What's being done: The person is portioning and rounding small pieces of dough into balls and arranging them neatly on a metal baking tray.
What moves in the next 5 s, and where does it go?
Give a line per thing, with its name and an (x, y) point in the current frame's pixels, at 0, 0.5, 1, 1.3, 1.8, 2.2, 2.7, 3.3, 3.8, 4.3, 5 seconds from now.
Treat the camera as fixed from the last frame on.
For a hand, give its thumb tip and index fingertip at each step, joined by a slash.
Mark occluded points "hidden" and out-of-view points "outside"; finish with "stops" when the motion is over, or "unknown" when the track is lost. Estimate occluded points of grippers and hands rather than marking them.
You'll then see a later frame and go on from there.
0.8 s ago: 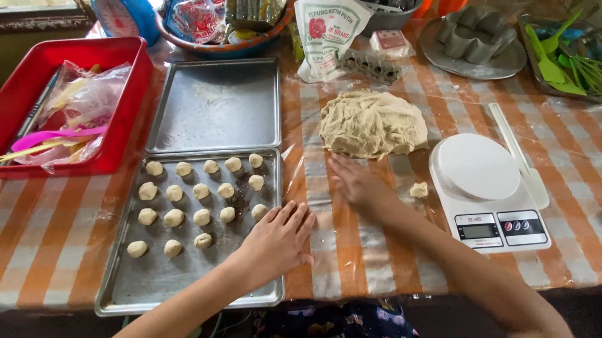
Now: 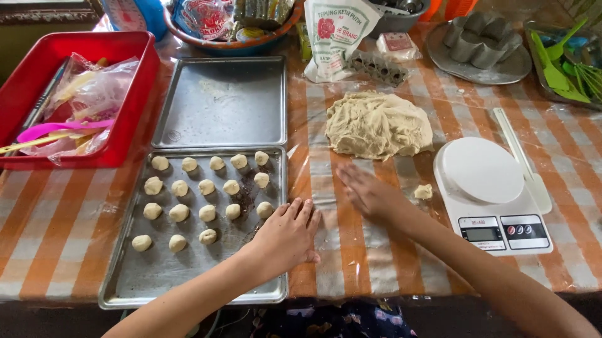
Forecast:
left hand: (319, 262)/(317, 209) (318, 262)/(317, 209) (320, 262)/(317, 209) (319, 263)/(317, 209) (321, 263)/(317, 210) (320, 262)/(317, 211) (321, 262)/(317, 210) (320, 264)/(317, 211) (319, 263)/(318, 210) (319, 262)/(316, 211) (347, 212)/(369, 193)
right hand: (343, 190)/(338, 169) (340, 181)/(330, 155) (321, 182)/(317, 160) (335, 196)/(324, 171) (341, 200)/(330, 172) (327, 220)/(317, 189) (332, 212)/(325, 183) (322, 186)/(326, 153) (301, 176)/(309, 143) (294, 170)/(298, 136) (358, 150)/(335, 140)

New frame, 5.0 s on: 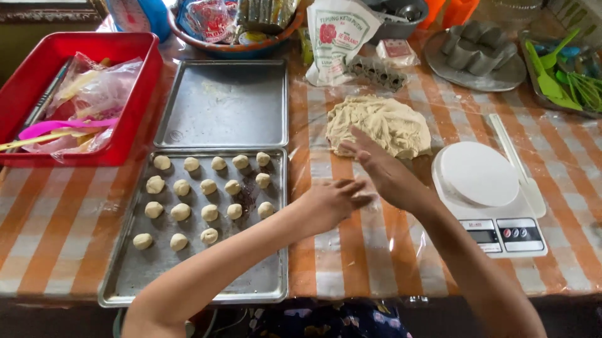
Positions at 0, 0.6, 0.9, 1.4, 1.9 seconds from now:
small dough ball: hidden (294, 185) (234, 232) stops
left hand: (348, 215)/(369, 197) (301, 199)/(310, 190) (240, 245)/(240, 226) (246, 259)/(243, 224) (211, 252)/(210, 239)
right hand: (361, 153)/(337, 143) (382, 156)/(358, 159) (375, 160)/(356, 162) (372, 162)/(353, 165) (418, 186)/(403, 168)

